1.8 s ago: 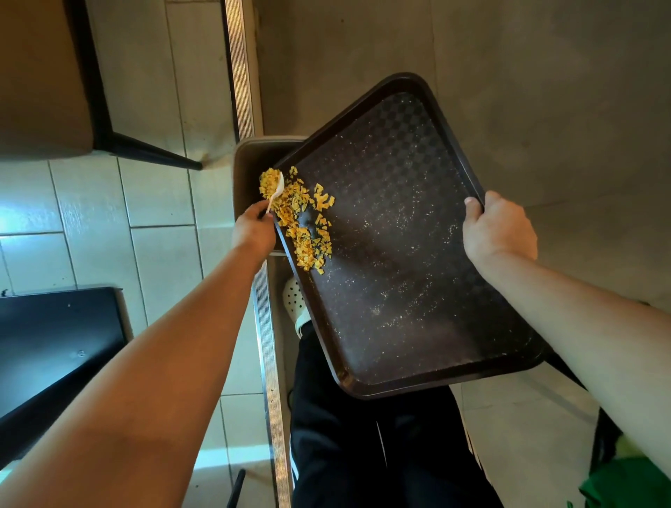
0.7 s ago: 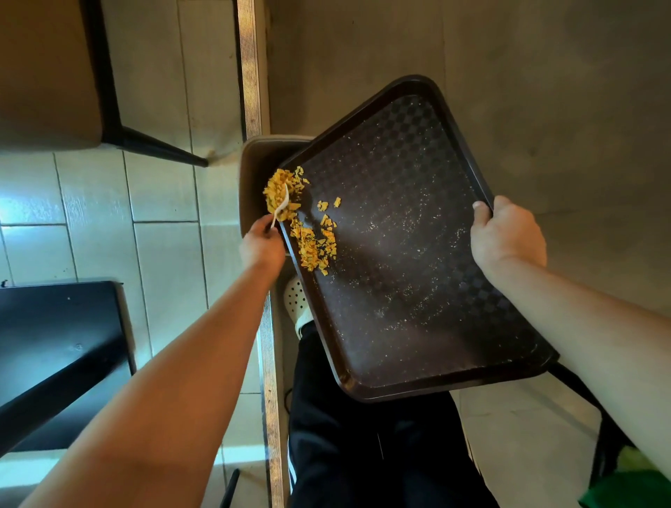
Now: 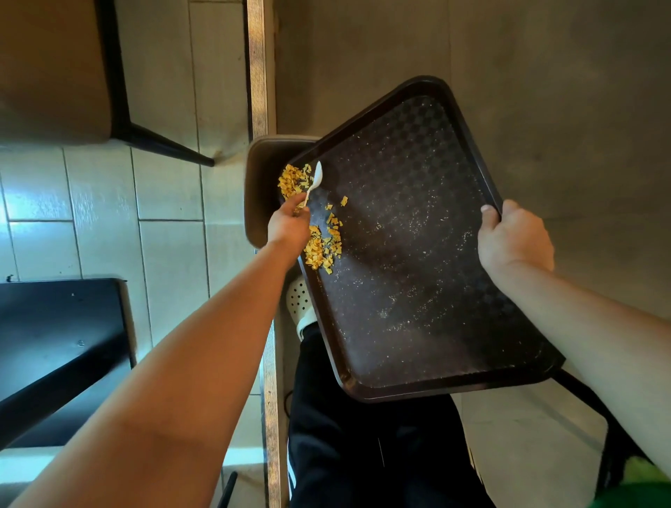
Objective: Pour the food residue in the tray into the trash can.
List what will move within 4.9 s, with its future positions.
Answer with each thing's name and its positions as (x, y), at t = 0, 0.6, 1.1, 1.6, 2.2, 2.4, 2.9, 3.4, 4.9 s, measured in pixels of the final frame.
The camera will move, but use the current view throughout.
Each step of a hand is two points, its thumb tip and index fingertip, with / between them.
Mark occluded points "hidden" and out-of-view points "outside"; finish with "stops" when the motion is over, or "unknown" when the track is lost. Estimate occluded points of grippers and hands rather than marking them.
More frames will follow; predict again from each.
white plastic spoon: (315, 182) (302, 190) (311, 196) (305, 182) (301, 191) (310, 191) (303, 219) (306, 203) (298, 211)
yellow food scraps: (315, 222) (315, 226) (318, 227) (322, 232) stops
left hand: (302, 211)/(301, 193) (291, 215)/(291, 201) (298, 223)/(301, 207) (295, 206)/(296, 192) (290, 220)/(292, 205) (294, 218)/(296, 204) (288, 246)/(293, 232) (287, 230)/(289, 214) (288, 242)/(294, 215)
right hand: (490, 202)/(496, 225) (495, 205)/(499, 228) (500, 209)/(505, 233) (500, 212)/(505, 236) (494, 212)/(498, 236) (493, 214)/(496, 237) (492, 215)/(495, 239) (491, 207)/(496, 231) (499, 212)/(501, 230)

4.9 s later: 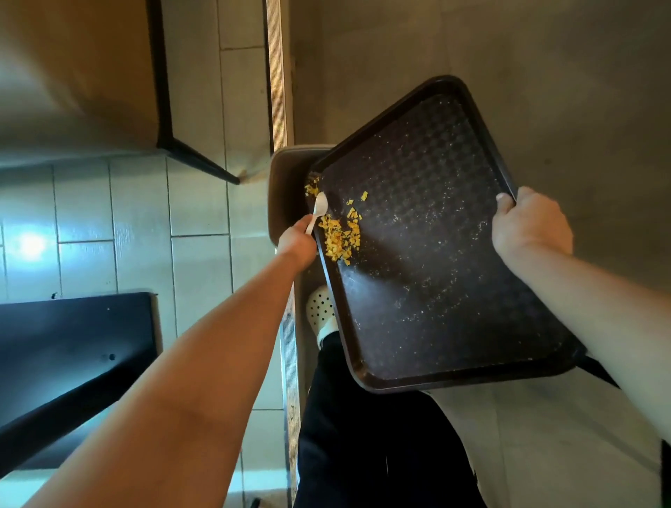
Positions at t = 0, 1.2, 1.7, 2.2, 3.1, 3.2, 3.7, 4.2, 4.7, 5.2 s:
dark brown plastic tray: (436, 243) (444, 249) (441, 249) (442, 251) (452, 253) stops
white plastic spoon: (318, 211) (330, 193) (324, 194) (325, 197) (366, 212) (381, 216) (364, 251) (341, 247) (331, 256) (336, 281)
yellow food scraps: (339, 233) (349, 236) (346, 237) (346, 237) (364, 239) (352, 229) (344, 235) (335, 225) stops
left hand: (309, 239)/(314, 216) (321, 219)/(322, 195) (324, 216)/(323, 204) (320, 224)/(318, 203) (351, 243)/(354, 219) (364, 246)/(367, 221) (343, 282)/(349, 261) (321, 276)/(328, 254) (315, 281)/(319, 259) (320, 307)/(326, 289)
right hand: (510, 189)/(513, 208) (525, 191)/(526, 207) (520, 191)/(521, 203) (523, 194)/(523, 204) (533, 201)/(535, 213) (533, 202)/(535, 214) (526, 205)/(530, 219) stops

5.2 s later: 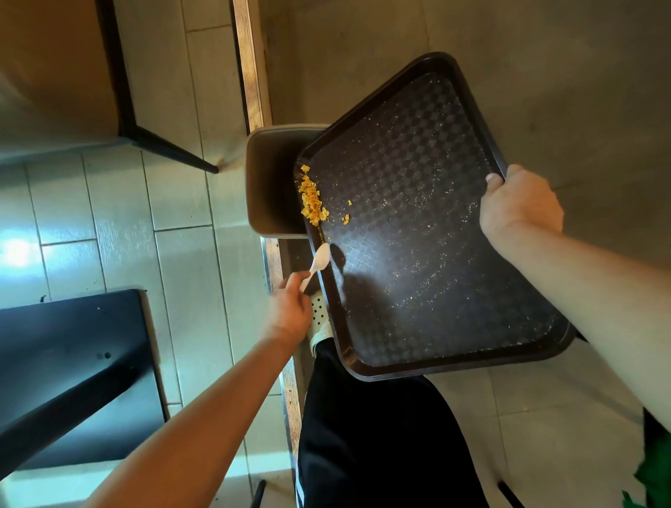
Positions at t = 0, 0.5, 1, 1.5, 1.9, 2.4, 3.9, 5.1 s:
white plastic spoon: (318, 262) (313, 226) (322, 225) (309, 227) (306, 233) (312, 249) (303, 207) (297, 182)
yellow food scraps: (311, 200) (307, 194) (306, 194) (305, 191) (305, 192) (310, 195) (306, 186) (298, 166)
left hand: (302, 289)/(308, 271) (301, 256)/(305, 240) (311, 260)/(313, 243) (301, 261)/(306, 243) (298, 265)/(303, 246) (296, 261)/(297, 261) (295, 240)/(298, 224) (295, 208)/(290, 192)

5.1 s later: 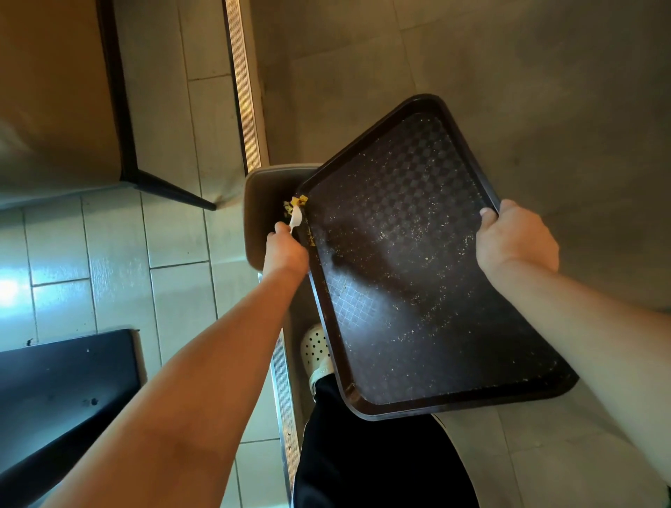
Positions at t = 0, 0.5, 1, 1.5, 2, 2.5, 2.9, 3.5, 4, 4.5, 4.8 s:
dark brown plastic tray: (423, 267) (424, 267) (419, 265) (413, 265) (411, 262) (411, 258) stops
white plastic spoon: (295, 219) (292, 216) (289, 217) (278, 212) (298, 213) (293, 222) (299, 238) (280, 220) (303, 241) (298, 239) (298, 225)
left hand: (293, 244)/(288, 228) (286, 234)/(284, 225) (283, 235)/(281, 227) (280, 239)/(273, 224) (294, 240)/(290, 229) (296, 244)/(289, 235) (303, 262)/(297, 254) (285, 248)/(278, 236) (298, 270)/(296, 255) (301, 267)/(294, 252) (295, 250)/(290, 235)
right hand: (494, 203)/(500, 217) (495, 204)/(502, 217) (489, 202)/(495, 216) (483, 202)/(489, 218) (481, 201)/(488, 215) (479, 195)/(487, 208) (481, 193)/(486, 210) (476, 193)/(483, 206) (479, 190)/(486, 200) (479, 192)/(486, 204) (482, 196)/(487, 212)

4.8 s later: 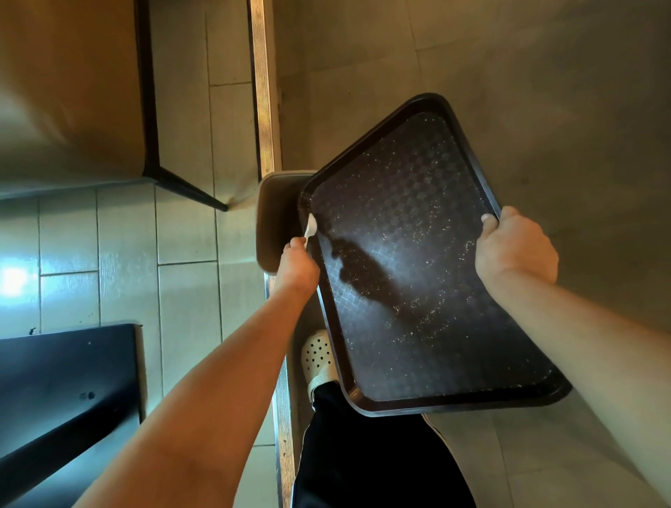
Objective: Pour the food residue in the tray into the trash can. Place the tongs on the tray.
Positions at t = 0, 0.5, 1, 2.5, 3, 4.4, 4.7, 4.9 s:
dark brown plastic tray: (424, 265) (425, 267) (424, 268) (403, 262) (396, 74) hidden hidden hidden
white plastic spoon: (310, 228) (309, 212) (301, 215) hidden hidden hidden hidden hidden
left hand: (306, 253)/(302, 238) (307, 242)/(302, 224) (297, 246)/(290, 225) (262, 304)/(274, 304) unknown
right hand: (495, 210)/(498, 226) (497, 211)/(501, 228) (497, 212)/(500, 230) (553, 157)/(548, 188) unknown

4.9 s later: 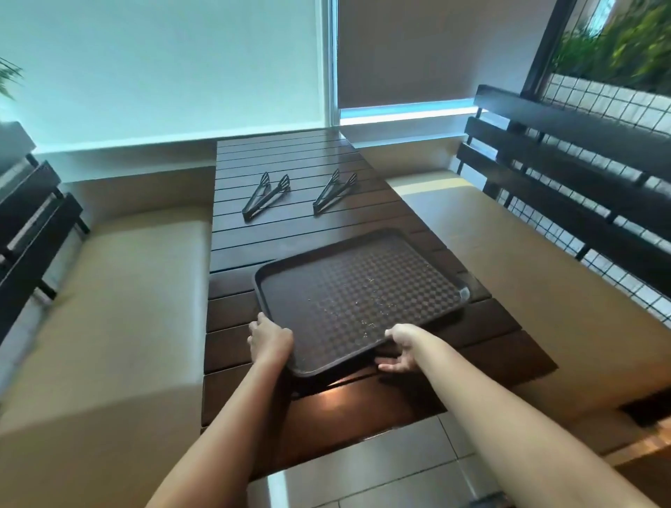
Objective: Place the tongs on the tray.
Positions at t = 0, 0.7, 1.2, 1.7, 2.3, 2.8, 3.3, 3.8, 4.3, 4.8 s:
dark brown plastic tray: (358, 296) (348, 282) (342, 270) (343, 264) stops
metal tongs with slotted tips: (333, 193) (333, 193) (333, 193) (333, 193) (333, 193) (336, 190) (354, 176) (375, 202) (379, 207) (367, 228)
left hand: (277, 333)/(259, 319) (259, 293)/(255, 299) (261, 282)/(254, 290) (275, 255)/(260, 263) (332, 202)/(318, 196) (333, 200)/(318, 188) (338, 183)/(336, 172) (351, 192)/(366, 185) (361, 188)/(360, 174) (366, 248)/(363, 248)
right hand: (385, 339)/(379, 344) (447, 304)/(456, 302) (434, 282)/(436, 277) (436, 247)/(439, 251) (414, 224)/(411, 218) (408, 219)/(405, 226) (417, 201)/(418, 200) (404, 193)/(404, 176) (411, 220)/(400, 222) (394, 246)/(388, 248)

